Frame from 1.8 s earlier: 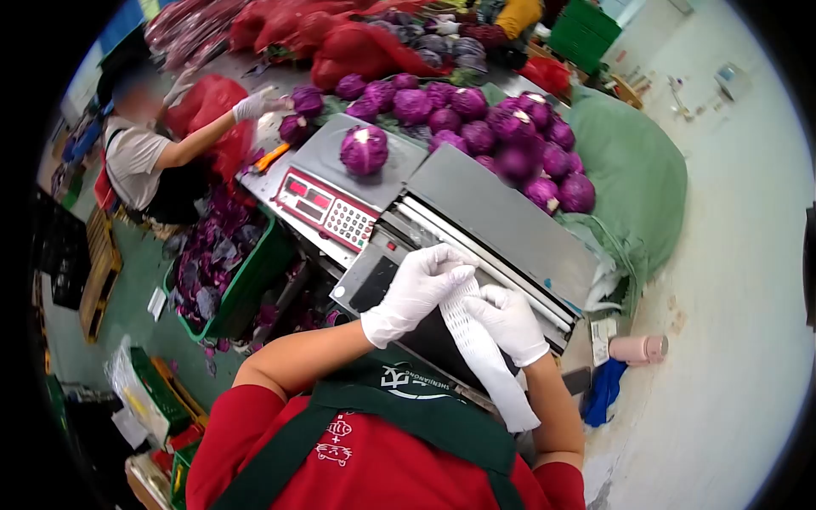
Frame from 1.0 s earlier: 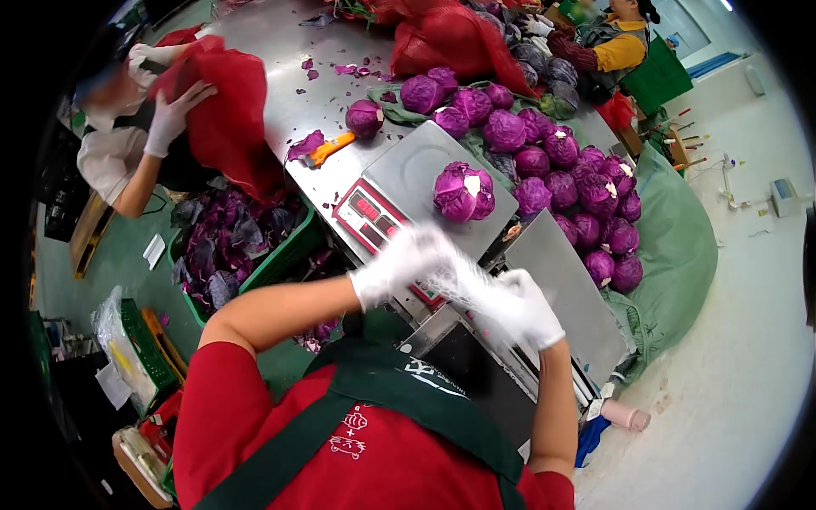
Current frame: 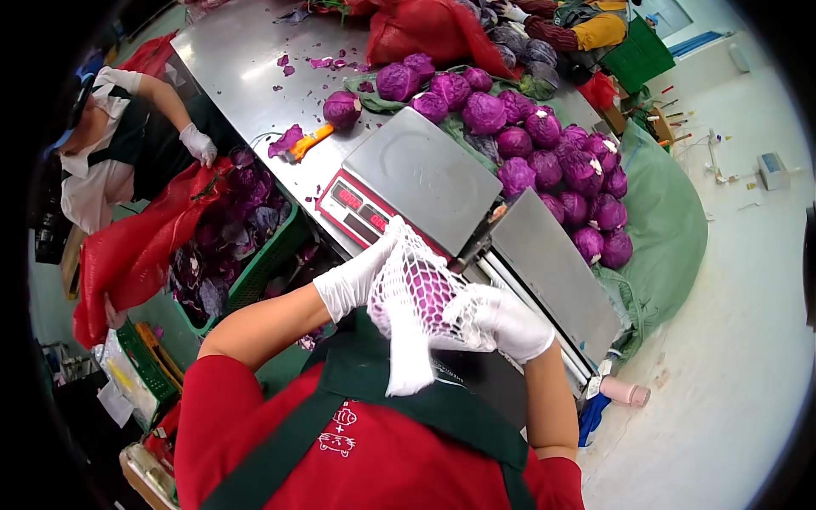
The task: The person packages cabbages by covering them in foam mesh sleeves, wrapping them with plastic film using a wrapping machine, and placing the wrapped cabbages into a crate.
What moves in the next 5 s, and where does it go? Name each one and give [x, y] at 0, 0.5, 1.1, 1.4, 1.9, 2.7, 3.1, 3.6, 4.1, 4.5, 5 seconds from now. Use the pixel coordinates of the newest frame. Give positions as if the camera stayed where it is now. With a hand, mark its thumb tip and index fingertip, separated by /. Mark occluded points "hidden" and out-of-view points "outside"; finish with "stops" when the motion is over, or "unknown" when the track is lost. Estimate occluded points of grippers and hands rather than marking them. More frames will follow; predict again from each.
purple cabbage: [423, 296] [543, 375] [590, 309] [592, 310] [592, 310] [580, 373] [529, 395] [532, 423] [477, 425] [506, 485] outside
white foam mesh sleeve: [418, 301] [544, 367] [587, 312] [589, 315] [589, 315] [579, 373] [528, 395] [532, 423] [477, 425] [505, 484] outside
clear plastic film: hidden hidden hidden [563, 341] [568, 349] [564, 355] [533, 394] [530, 423] [478, 425] [510, 482] outside
left hand: [397, 216]/[439, 247] [563, 335]/[560, 299] [599, 302]/[602, 281] [538, 284]/[566, 278] [528, 303]/[532, 305] [590, 340]/[563, 369] [515, 375]/[502, 377] [476, 362]/[477, 377] [455, 396]/[456, 395] [506, 453]/[499, 454] [496, 463]/[495, 461]
right hand: [468, 305]/[454, 313] [580, 362]/[560, 348] [612, 295]/[605, 283] [614, 345]/[624, 330] [589, 382]/[589, 384] [570, 398]/[552, 378] [526, 408]/[508, 406] [541, 425]/[531, 432] [463, 411]/[458, 405] [463, 426]/[462, 413] [489, 502]/[487, 485]

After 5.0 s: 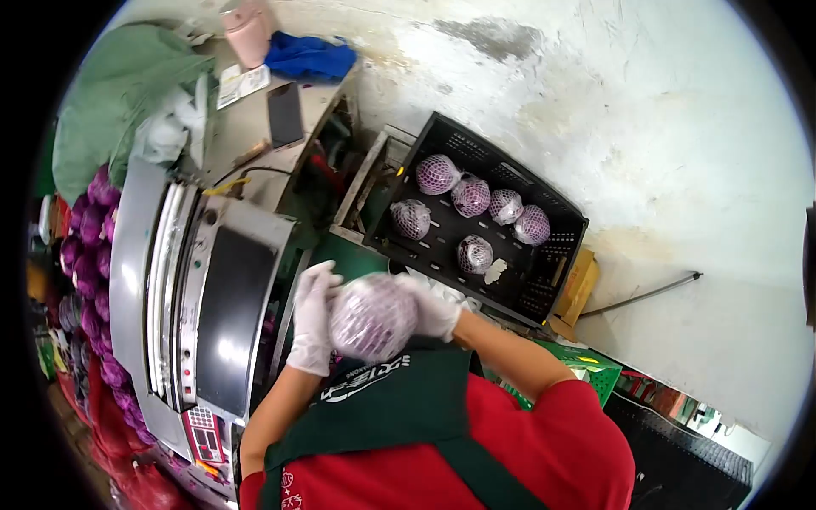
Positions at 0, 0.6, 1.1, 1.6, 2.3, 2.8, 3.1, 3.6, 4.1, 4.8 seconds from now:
purple cabbage: [372, 317] [501, 256] [486, 231] [451, 219] hidden hidden hidden hidden hidden hidden
white foam mesh sleeve: [372, 317] [500, 256] [486, 231] [451, 219] hidden hidden hidden hidden hidden hidden
clear plastic film: [372, 317] [500, 256] [486, 231] [451, 219] hidden hidden hidden hidden hidden hidden
purple cabbage: [147, 433] [147, 433] [147, 433] [147, 433] [147, 433] [152, 431] [137, 446] [147, 412] stops
mesh-wrapped purple cabbage: [411, 219] [413, 216] [417, 196] [397, 193] hidden hidden hidden hidden hidden hidden
left hand: [326, 271]/[330, 264] [426, 224]/[390, 229] [423, 198]/[409, 198] [301, 286]/[293, 260] [137, 447]/[137, 449] [140, 436]/[154, 450] [131, 447]/[131, 463] [141, 410]/[124, 422] [133, 426]/[125, 434] [93, 343]/[95, 310]
right hand: [394, 277]/[363, 283] [510, 254]/[494, 255] [499, 229]/[497, 240] [342, 240]/[337, 228] [256, 255]/[268, 261] [248, 251]/[262, 256] [264, 260]/[273, 264] [205, 158]/[217, 164] [196, 97]/[202, 95] [161, 273]/[174, 278]

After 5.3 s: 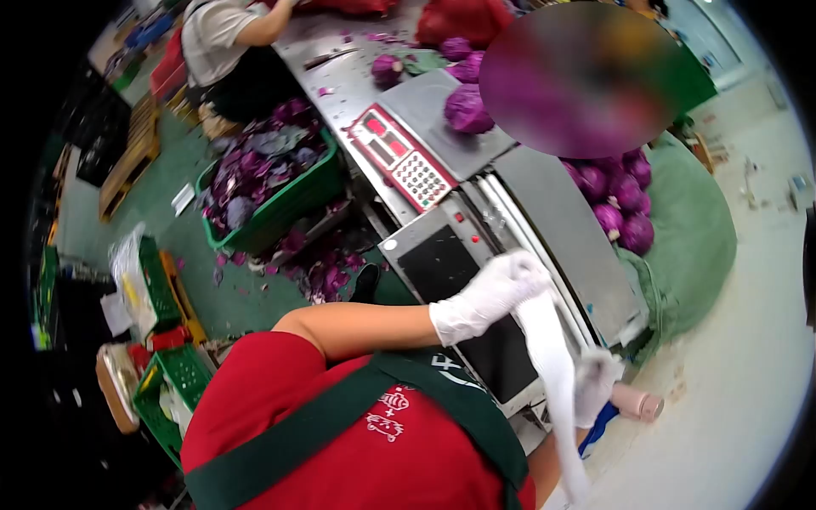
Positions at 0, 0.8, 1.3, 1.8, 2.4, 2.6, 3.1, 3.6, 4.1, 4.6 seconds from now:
purple cabbage: [469, 110] [469, 110] [463, 119] [425, 181] [557, 319] [597, 286] [590, 258] [598, 257] [598, 257] [579, 289]
white foam mesh sleeve: [552, 370] [461, 202] [468, 111] [421, 196] [555, 321] [594, 283] [589, 261] [595, 258] [595, 258] [577, 288]
clear plastic film: hidden hidden hidden hidden hidden hidden hidden [540, 285] [620, 261] [576, 287]
left hand: [547, 281]/[545, 273] [464, 129]/[466, 136] [442, 97]/[441, 99] [423, 122]/[458, 167] [545, 234]/[550, 214] [609, 250]/[607, 243] [611, 224]/[593, 230] [490, 199]/[525, 208] [590, 194]/[602, 175] [604, 259]/[579, 269]
right hand: [602, 360]/[581, 353] [491, 173]/[491, 172] [493, 102]/[482, 107] [469, 197]/[443, 209] [592, 322]/[579, 296] [621, 284]/[608, 264] [620, 257]/[606, 248] [590, 355]/[593, 336] [669, 325]/[666, 323] [588, 316]/[587, 286]

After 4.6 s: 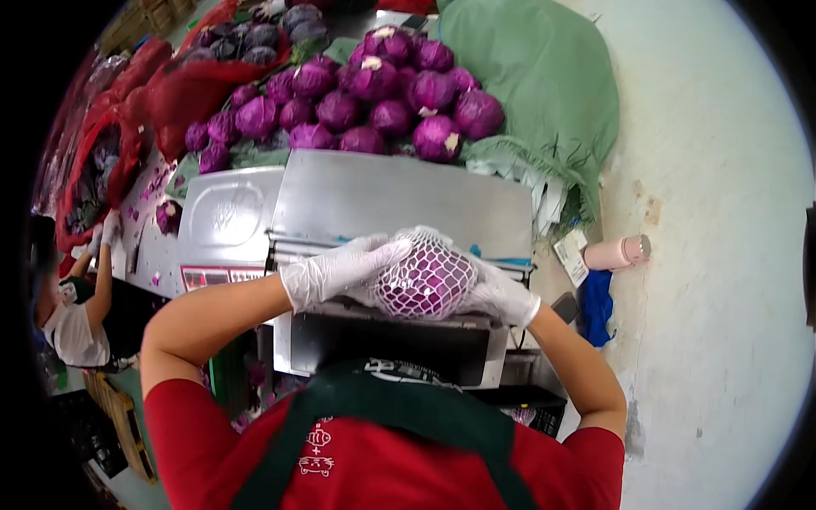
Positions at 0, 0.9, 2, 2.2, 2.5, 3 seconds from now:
purple cabbage: [425, 277] [417, 374] [361, 449] [411, 462] [503, 499] [471, 483]
white foam mesh sleeve: [425, 274] [417, 373] [357, 446] [407, 458] [501, 498] [470, 482]
clear plastic film: [421, 277] [409, 372] [363, 443] [409, 460] [501, 498] [469, 482]
left hand: [408, 242]/[412, 252] [330, 350]/[341, 365] [411, 426]/[413, 423] [460, 412]/[465, 400] [480, 426]/[479, 422] [471, 433]/[465, 432]
right hand: [453, 298]/[438, 254] [497, 373]/[481, 386] [402, 436]/[390, 414] [451, 465]/[438, 439] [499, 502]/[511, 488] [485, 488]/[474, 495]

